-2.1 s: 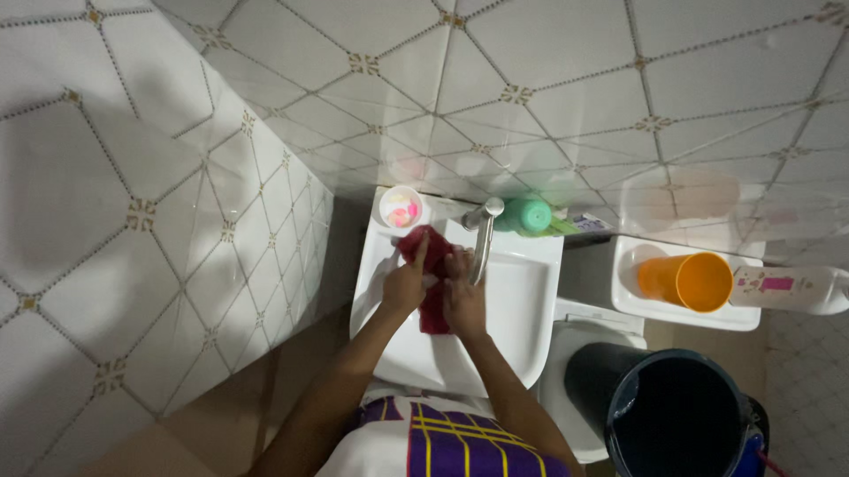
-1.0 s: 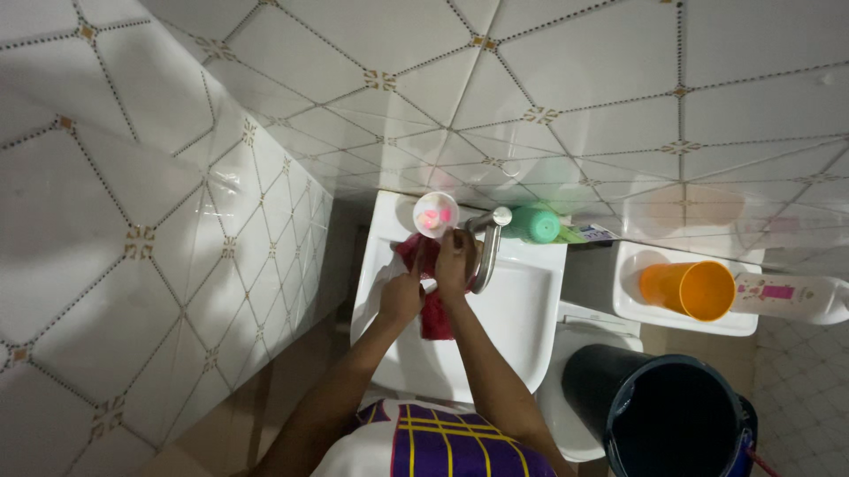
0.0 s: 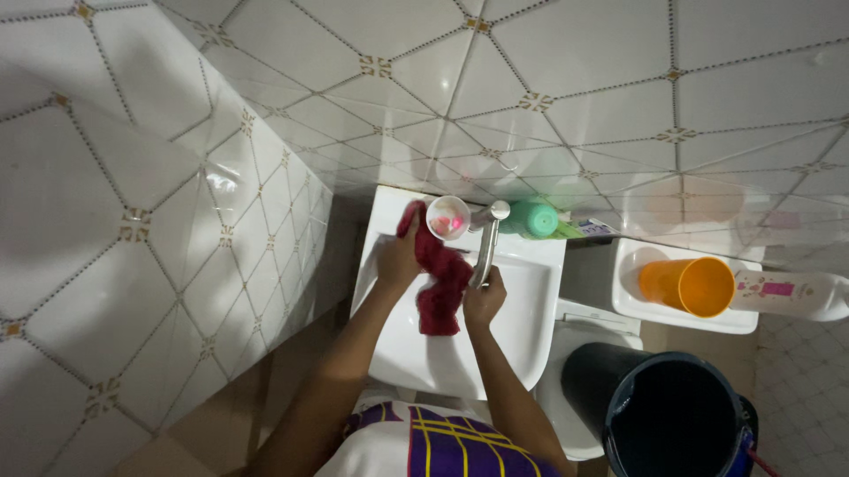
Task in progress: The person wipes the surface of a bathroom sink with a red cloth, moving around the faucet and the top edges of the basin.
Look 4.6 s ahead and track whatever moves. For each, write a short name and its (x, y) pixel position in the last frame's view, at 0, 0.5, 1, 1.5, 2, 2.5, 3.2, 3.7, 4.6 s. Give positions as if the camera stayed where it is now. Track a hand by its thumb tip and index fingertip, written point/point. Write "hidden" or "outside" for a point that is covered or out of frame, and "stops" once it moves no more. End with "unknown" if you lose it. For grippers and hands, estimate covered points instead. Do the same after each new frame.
left hand: (427, 262)/(415, 210) (416, 257)/(413, 207) (418, 255)/(411, 217) (413, 243)/(407, 199) (413, 243)/(419, 201) (408, 242)/(410, 200) (418, 258)/(421, 210) (404, 252)/(399, 199) (426, 264)/(415, 206)
right hand: (478, 268)/(475, 269) (501, 269)/(512, 251) (501, 273)/(514, 246) stops

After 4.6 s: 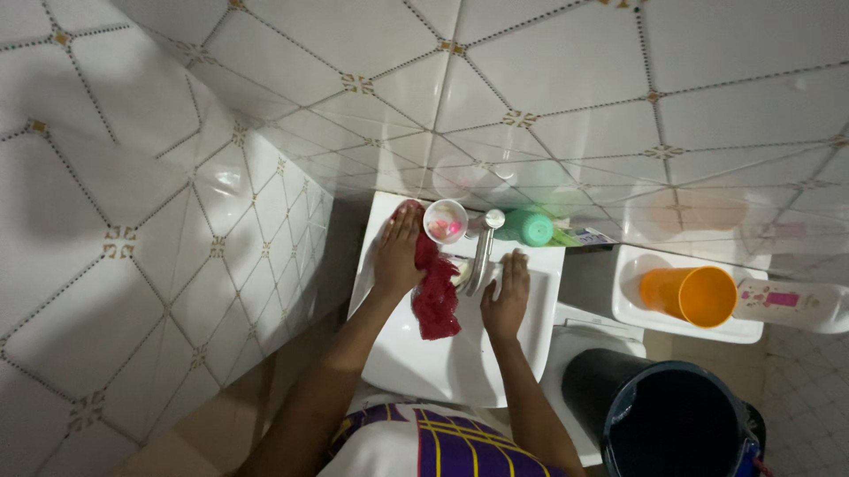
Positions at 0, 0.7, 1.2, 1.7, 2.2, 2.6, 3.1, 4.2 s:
small white cup with pink soap: (444, 221) (445, 230) (464, 255) (506, 261) (515, 263) (515, 266) (499, 268) (483, 292)
left hand: (425, 270)/(416, 213) (412, 267)/(414, 216) (408, 261)/(414, 216) (417, 260)/(414, 215) (420, 265)/(413, 215) (422, 264)/(413, 215) (422, 267)/(413, 216) (432, 245)/(420, 213)
right hand: (496, 283)/(509, 254) (454, 259)/(449, 250) (477, 286)/(474, 277) (507, 285)/(509, 277) (515, 288)/(527, 275) (517, 292)/(541, 277) (501, 290)/(510, 271) (519, 283)/(529, 265)

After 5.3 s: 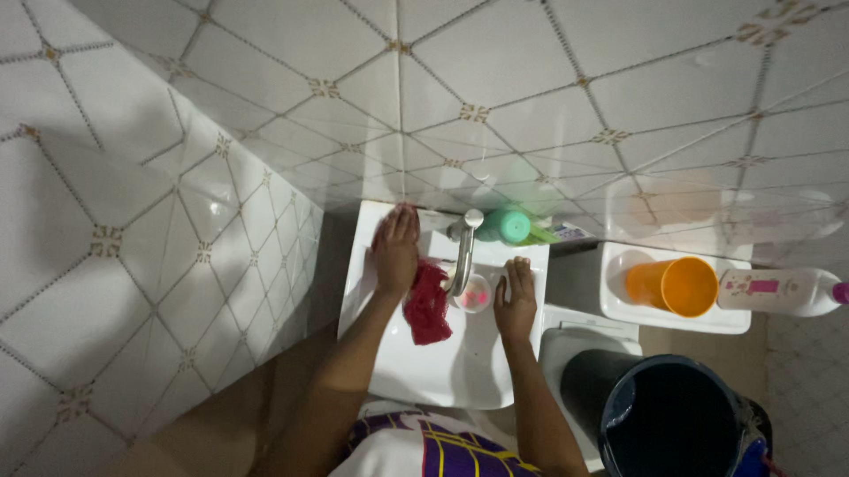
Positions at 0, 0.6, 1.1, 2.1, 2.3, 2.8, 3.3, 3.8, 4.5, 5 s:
left hand: (407, 241)/(412, 214) (421, 244)/(436, 215) (418, 244)/(430, 233) (412, 254)/(434, 223) (395, 247)/(405, 211) (410, 248)/(413, 224) (400, 242)/(411, 223) (425, 251)/(438, 233) (397, 248)/(399, 224) (414, 248)/(419, 226)

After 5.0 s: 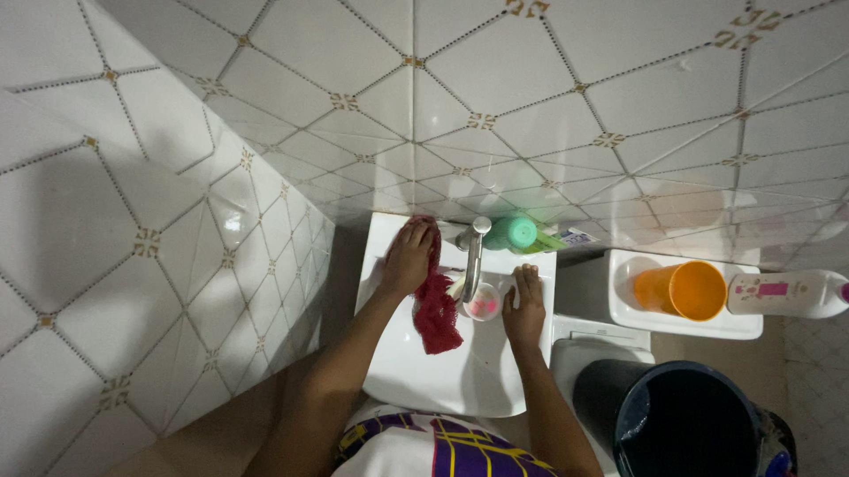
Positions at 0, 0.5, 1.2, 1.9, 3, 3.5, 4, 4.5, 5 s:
left hand: (425, 253)/(430, 231) (434, 245)/(435, 222) (452, 238)/(462, 224) (446, 244)/(453, 219) (417, 239)/(430, 219) (405, 238)/(411, 217) (432, 257)/(442, 237) (445, 242)/(459, 219) (426, 245)/(437, 219)

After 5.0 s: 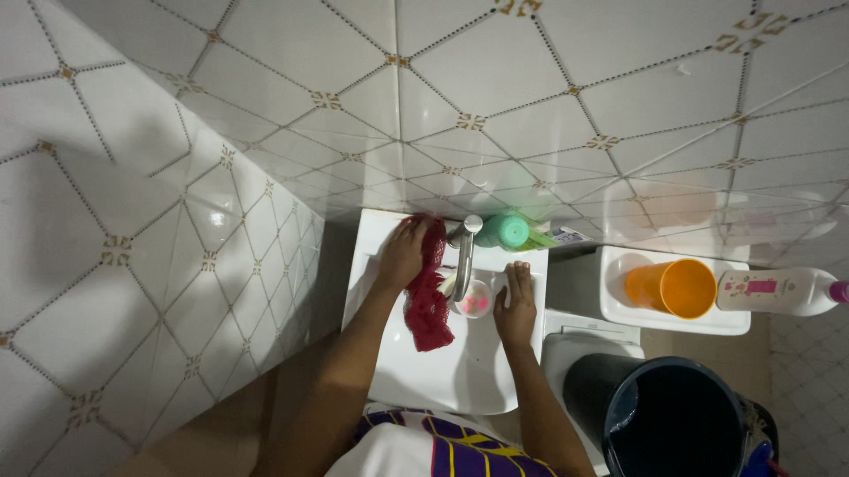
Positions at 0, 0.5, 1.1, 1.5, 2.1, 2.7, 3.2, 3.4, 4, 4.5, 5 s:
red cloth: (426, 289) (423, 285) (423, 287) (426, 302) (426, 298) (427, 299) (424, 308) stops
small white cup with pink soap: (472, 298) (472, 298) (472, 298) (472, 298) (472, 298) (472, 298) (471, 305) (471, 308) (513, 287) (523, 278) (529, 275)
left hand: (415, 244)/(426, 218) (406, 252)/(411, 214) (402, 250)/(414, 227) (427, 281)/(435, 251) (441, 258)/(435, 229) (425, 255)/(415, 228) (401, 280)/(406, 268) (409, 297)/(413, 282) (433, 294)/(427, 279) (433, 287)/(430, 274) (432, 286)/(429, 274)
right hand: (506, 288)/(511, 265) (506, 289)/(512, 264) (507, 290)/(512, 265) (506, 290)/(512, 265) (505, 290)/(510, 266) (500, 302)/(500, 289) (486, 300)/(497, 286) (488, 307)/(491, 300) (529, 293)/(536, 291) (542, 284)/(542, 284) (559, 288)/(564, 290)

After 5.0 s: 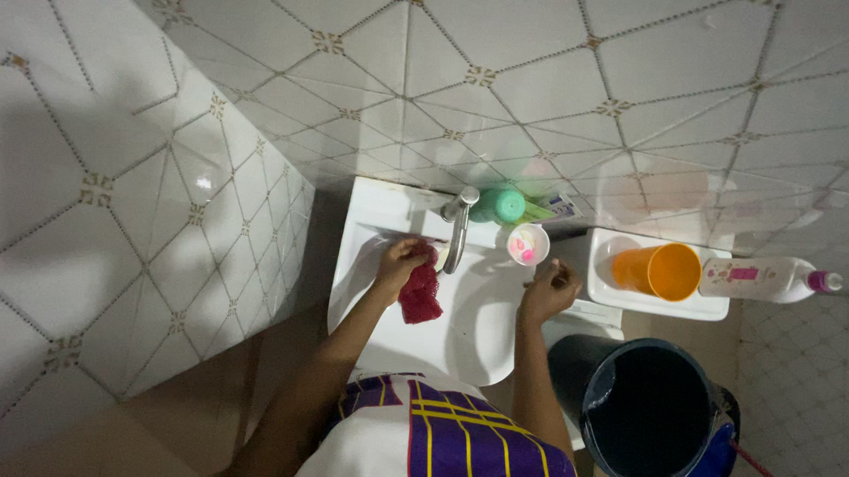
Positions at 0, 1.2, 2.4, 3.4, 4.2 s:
red cloth: (419, 285) (426, 291) (425, 290) (427, 288) (419, 268)
left hand: (425, 257)/(423, 245) (438, 259)/(446, 264) (448, 264)/(454, 263) (434, 256)/(435, 251) (418, 198)/(418, 189)
right hand: (553, 263)/(558, 265) (475, 235)/(478, 221) (479, 248)/(479, 243) (472, 224)/(480, 225) (471, 267)/(476, 241)

